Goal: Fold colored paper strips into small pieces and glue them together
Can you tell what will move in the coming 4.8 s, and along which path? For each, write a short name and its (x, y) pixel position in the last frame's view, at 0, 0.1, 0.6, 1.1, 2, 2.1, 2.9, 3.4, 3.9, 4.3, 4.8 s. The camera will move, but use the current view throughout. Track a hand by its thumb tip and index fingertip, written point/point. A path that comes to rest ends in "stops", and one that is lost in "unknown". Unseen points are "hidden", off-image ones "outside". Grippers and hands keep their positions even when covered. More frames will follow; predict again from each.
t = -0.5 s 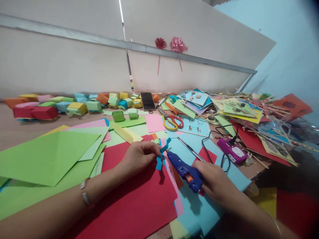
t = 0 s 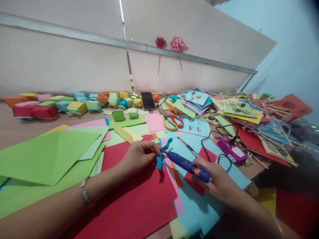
blue hot glue gun: (187, 165) (195, 162) (195, 161) (187, 162) (185, 163) (186, 161) (186, 128) (184, 130) (188, 129) (187, 130) (185, 130)
folded blue paper strip: (162, 153) (161, 151) (161, 149) (162, 152) (162, 152) (162, 152) (167, 145) (168, 146) (166, 149) (166, 147) (164, 150)
left hand: (160, 154)/(159, 156) (159, 153)/(158, 155) (158, 152)/(158, 153) (160, 153)/(159, 155) (159, 154)/(159, 156) (160, 153)/(159, 156) (162, 151)/(158, 142) (162, 152)/(161, 145) (161, 151)/(163, 150) (162, 151)/(163, 155) (161, 154)/(168, 145)
right hand: (192, 174)/(197, 178) (194, 174)/(192, 167) (208, 178)/(196, 184) (198, 174)/(191, 179) (195, 173)/(191, 180) (196, 171)/(191, 176) (163, 148)/(169, 142) (165, 149)/(173, 146) (169, 146)/(172, 145) (169, 148)/(172, 145) (168, 151)/(172, 145)

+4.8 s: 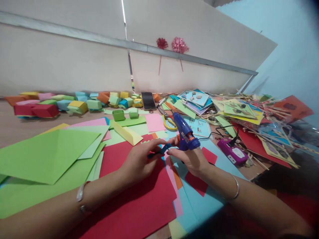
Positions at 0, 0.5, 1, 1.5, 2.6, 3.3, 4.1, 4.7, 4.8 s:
blue hot glue gun: (185, 130) (182, 126) (177, 137) (174, 142) (187, 127) (182, 133) (200, 124) (201, 130) (201, 130)
folded blue paper strip: (163, 149) (156, 139) (151, 134) (153, 135) (160, 142) (167, 149) (161, 144) (160, 147) (160, 147)
left hand: (161, 154)/(168, 145) (158, 144)/(155, 138) (154, 138)/(151, 133) (153, 140)/(153, 134) (159, 147)/(157, 135) (166, 153)/(168, 152) (161, 145)/(161, 147) (162, 148)/(161, 148) (162, 148)/(161, 143)
right hand: (168, 150)/(171, 145) (173, 139)/(178, 136) (173, 148)/(186, 151) (172, 151)/(186, 154) (168, 149)/(176, 139) (169, 148)/(173, 145) (201, 132)/(205, 128) (164, 150)/(160, 146) (161, 149)/(159, 148)

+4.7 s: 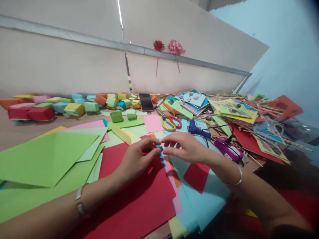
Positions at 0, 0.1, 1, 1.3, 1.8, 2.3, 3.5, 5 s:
blue hot glue gun: (198, 129) (198, 129) (198, 129) (198, 129) (198, 129) (198, 129) (195, 124) (178, 140)
folded blue paper strip: (159, 147) (159, 147) (165, 151) (165, 156) (160, 149) (161, 151) (154, 141) (157, 148)
left hand: (161, 148)/(160, 148) (161, 148)/(160, 144) (163, 154)/(167, 150) (164, 160)/(170, 150) (164, 153)/(162, 146) (167, 159)/(161, 149) (159, 144)/(153, 138) (159, 152)/(156, 143)
right hand: (163, 150)/(159, 146) (160, 149)/(158, 148) (167, 146)/(166, 146) (167, 150)/(166, 146) (165, 155)/(160, 147) (166, 157)/(160, 151) (202, 128)/(201, 126) (182, 136)/(187, 141)

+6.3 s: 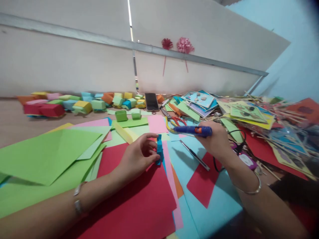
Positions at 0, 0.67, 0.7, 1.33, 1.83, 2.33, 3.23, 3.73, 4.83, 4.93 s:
blue hot glue gun: (193, 130) (198, 133) (198, 133) hidden hidden hidden (205, 134) stops
folded blue paper strip: (159, 150) (160, 150) (159, 148) (153, 140) (153, 137) (161, 152) (188, 201) (188, 210) (157, 132) (158, 131)
pale green paper box: (136, 114) (136, 114) (136, 114) (136, 114) (131, 114) (134, 115) (162, 166) (160, 162) (172, 148) (172, 146)
bright green paper box: (121, 116) (121, 116) (121, 116) (121, 116) (121, 116) (121, 116) (150, 153) (149, 151) hidden hidden
left hand: (160, 155)/(158, 139) (161, 157)/(153, 147) (161, 156)/(152, 147) (155, 149)/(150, 146) (154, 148)/(150, 145) unknown
right hand: (195, 130)/(198, 134) (196, 131)/(197, 130) (192, 131)/(192, 130) (134, 113)/(135, 109) (133, 119)/(134, 115) (131, 112)/(128, 110) (162, 158)/(153, 158) (168, 159)/(168, 159) (185, 160)/(168, 150) (184, 158)/(167, 148)

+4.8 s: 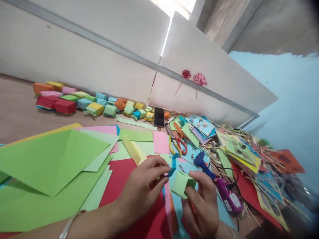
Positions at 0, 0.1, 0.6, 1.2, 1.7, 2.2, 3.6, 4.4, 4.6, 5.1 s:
folded blue paper strip: (173, 165) (174, 165) (174, 164) (171, 169) (170, 181) (167, 187) (169, 180) (172, 188) (168, 187) (129, 219)
pale green paper box: (182, 185) (183, 182) (181, 181) (180, 178) (177, 176) (172, 180) (174, 173) (178, 170) (171, 167) (138, 189)
left hand: (165, 173)/(174, 173) (166, 174)/(175, 174) (167, 178)/(180, 179) (165, 185)/(179, 181) (169, 193)/(177, 189) (172, 166)/(173, 176) (171, 158)/(174, 174) (163, 150)/(162, 142) (148, 131)/(142, 140) unknown
right hand: (191, 198)/(180, 187) (189, 195)/(180, 185) (187, 193)/(177, 183) (180, 192)/(173, 181) (178, 189)/(172, 181) (175, 186)/(167, 180) (173, 179)/(167, 173) (174, 179)/(173, 178) (168, 178)/(168, 176) (138, 199)/(143, 198)

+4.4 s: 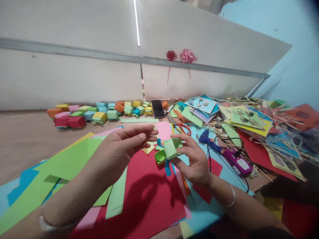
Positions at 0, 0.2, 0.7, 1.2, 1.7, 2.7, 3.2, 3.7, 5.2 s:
folded blue paper strip: (165, 161) (164, 162) (139, 188) (136, 192) (141, 190) (147, 178) (147, 172) stops
pale green paper box: (172, 148) (168, 147) (144, 169) (143, 180) (151, 177) (137, 178) (137, 171) (136, 179) (136, 179)
pale green zigzag paper strip: (161, 148) (161, 148) (161, 148) (161, 148) (161, 148) (161, 148) (161, 148) (161, 149) (155, 143)
left hand: (152, 134)/(152, 128) (133, 121)/(129, 130) (36, 96)/(11, 113) unknown
right hand: (171, 156)/(170, 155) (167, 156)/(168, 155) (146, 175)/(151, 175) (140, 189)/(149, 170) (172, 147)/(171, 151) (174, 149)/(172, 155) (177, 145)/(174, 149) (170, 152)/(164, 148) (225, 158)/(223, 159)

